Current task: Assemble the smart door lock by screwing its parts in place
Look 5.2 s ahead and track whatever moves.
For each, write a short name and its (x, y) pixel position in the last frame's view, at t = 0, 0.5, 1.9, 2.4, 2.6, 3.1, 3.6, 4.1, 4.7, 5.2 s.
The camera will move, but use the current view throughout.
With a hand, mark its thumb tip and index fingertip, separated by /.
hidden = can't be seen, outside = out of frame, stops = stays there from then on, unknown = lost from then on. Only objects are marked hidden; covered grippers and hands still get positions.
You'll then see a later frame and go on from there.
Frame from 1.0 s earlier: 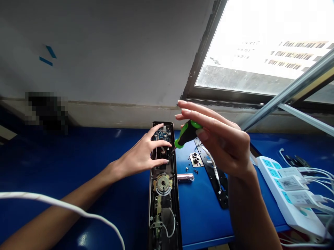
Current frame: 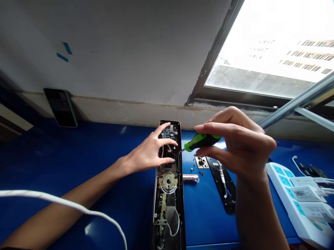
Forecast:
green and black screwdriver: (197, 142) (196, 142) (201, 144) (202, 139) (209, 137) (221, 125) (214, 124) (210, 123) (207, 119) (206, 121)
small black screw: hidden hidden (198, 169) (198, 165) (199, 173) (173, 157) (170, 152) (172, 152) (173, 152) (178, 145)
left hand: (174, 161)/(177, 146) (174, 161)/(177, 146) (192, 173)/(190, 166) (189, 168)/(188, 162) (182, 165)/(186, 158) (174, 164)/(177, 160) (173, 158)/(172, 158) (171, 159)/(175, 153) (173, 160)/(180, 147) (172, 154)/(176, 144)
right hand: (194, 154)/(201, 126) (195, 151)/(198, 131) (197, 146)/(196, 136) (197, 142)/(197, 130) (202, 138)/(203, 122) (216, 122)/(240, 103) (205, 124)/(230, 105) (201, 123)/(223, 104) (197, 129)/(223, 88) (197, 132)/(220, 95)

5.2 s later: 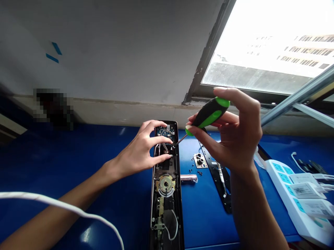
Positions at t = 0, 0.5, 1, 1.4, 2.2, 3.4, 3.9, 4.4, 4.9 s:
green and black screwdriver: (200, 121) (192, 122) (191, 125) (190, 129) (192, 131) (194, 127) (191, 130) (193, 133) (190, 129)
right hand: (192, 133)/(213, 94) (186, 134)/(197, 100) (182, 136)/(195, 101) (196, 131)/(197, 106) (203, 131)/(202, 110) (209, 128)/(200, 104) (200, 132)/(202, 108) (190, 140)/(200, 114) (194, 135)/(199, 112)

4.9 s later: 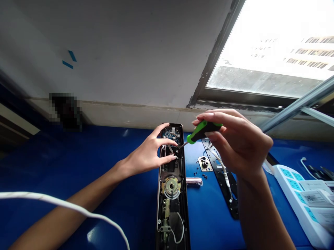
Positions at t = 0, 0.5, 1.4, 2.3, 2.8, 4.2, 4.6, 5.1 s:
green and black screwdriver: (199, 133) (201, 130) (204, 144) (214, 130) (199, 128) (180, 137) (169, 142) (173, 143)
small black screw: hidden hidden (203, 170) (167, 163) (163, 159) hidden (157, 159) (158, 160)
left hand: (176, 157)/(178, 147) (175, 161)/(177, 147) (190, 169)/(192, 162) (166, 168)/(168, 157) (165, 162)/(167, 159) (163, 162)/(165, 153) (165, 162)/(165, 154) (166, 162)/(166, 154)
right hand: (202, 138)/(209, 116) (197, 143)/(207, 115) (199, 148)/(196, 135) (210, 130)/(236, 104) (196, 127)/(216, 106) (176, 149)/(182, 119) (181, 146)/(172, 120) (177, 147)/(177, 126)

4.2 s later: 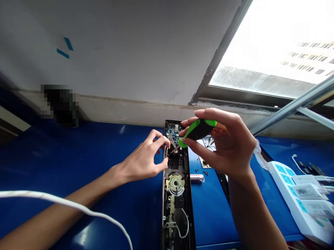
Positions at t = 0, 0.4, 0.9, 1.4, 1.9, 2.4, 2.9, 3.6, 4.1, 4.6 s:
green and black screwdriver: (193, 133) (186, 138) (189, 140) (190, 140) (191, 140) (193, 142) (197, 146) (193, 142) stops
small black screw: hidden (169, 156) (169, 157) (170, 156) (172, 157) (175, 157) (176, 158) (174, 157) (175, 157) hidden
right hand: (186, 146)/(199, 115) (195, 142)/(193, 115) (191, 144)/(196, 122) (197, 142)/(195, 119) (207, 137)/(195, 115) (197, 144)/(196, 123) (196, 153)/(197, 131) (203, 144)/(195, 123) (194, 148)/(194, 125) (186, 149)/(188, 123)

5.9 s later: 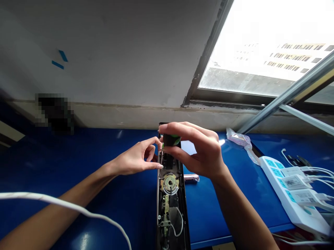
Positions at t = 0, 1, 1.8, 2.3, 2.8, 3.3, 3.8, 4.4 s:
green and black screwdriver: (171, 140) (200, 133) (224, 128) (202, 130) (195, 134) (189, 138) (194, 135) (193, 138)
small black screw: hidden (199, 157) (193, 164) (168, 163) (167, 166) (167, 169) (166, 169) (168, 172)
right hand: (165, 151)/(160, 130) (196, 134)/(195, 124) (211, 131)/(229, 104) (189, 138)/(212, 109) (184, 145)/(202, 113) (181, 149)/(194, 115) (183, 146)/(203, 112) (184, 153)/(200, 109)

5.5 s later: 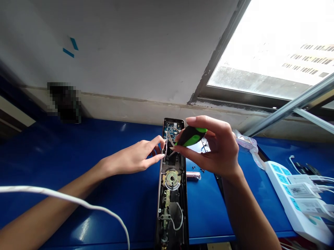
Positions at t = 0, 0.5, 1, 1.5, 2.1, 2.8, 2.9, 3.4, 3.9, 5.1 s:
green and black screwdriver: (188, 139) (183, 144) (184, 145) (186, 143) (188, 146) (188, 149) (186, 142) (183, 141) (182, 147) (182, 149)
right hand: (178, 152)/(191, 119) (175, 162)/(186, 123) (197, 149)/(188, 128) (193, 149)/(193, 124) (199, 151)/(191, 124) (191, 159)/(190, 129) (201, 146)/(189, 120) (194, 144)/(187, 120) (186, 157)/(185, 131) (181, 159)/(177, 134)

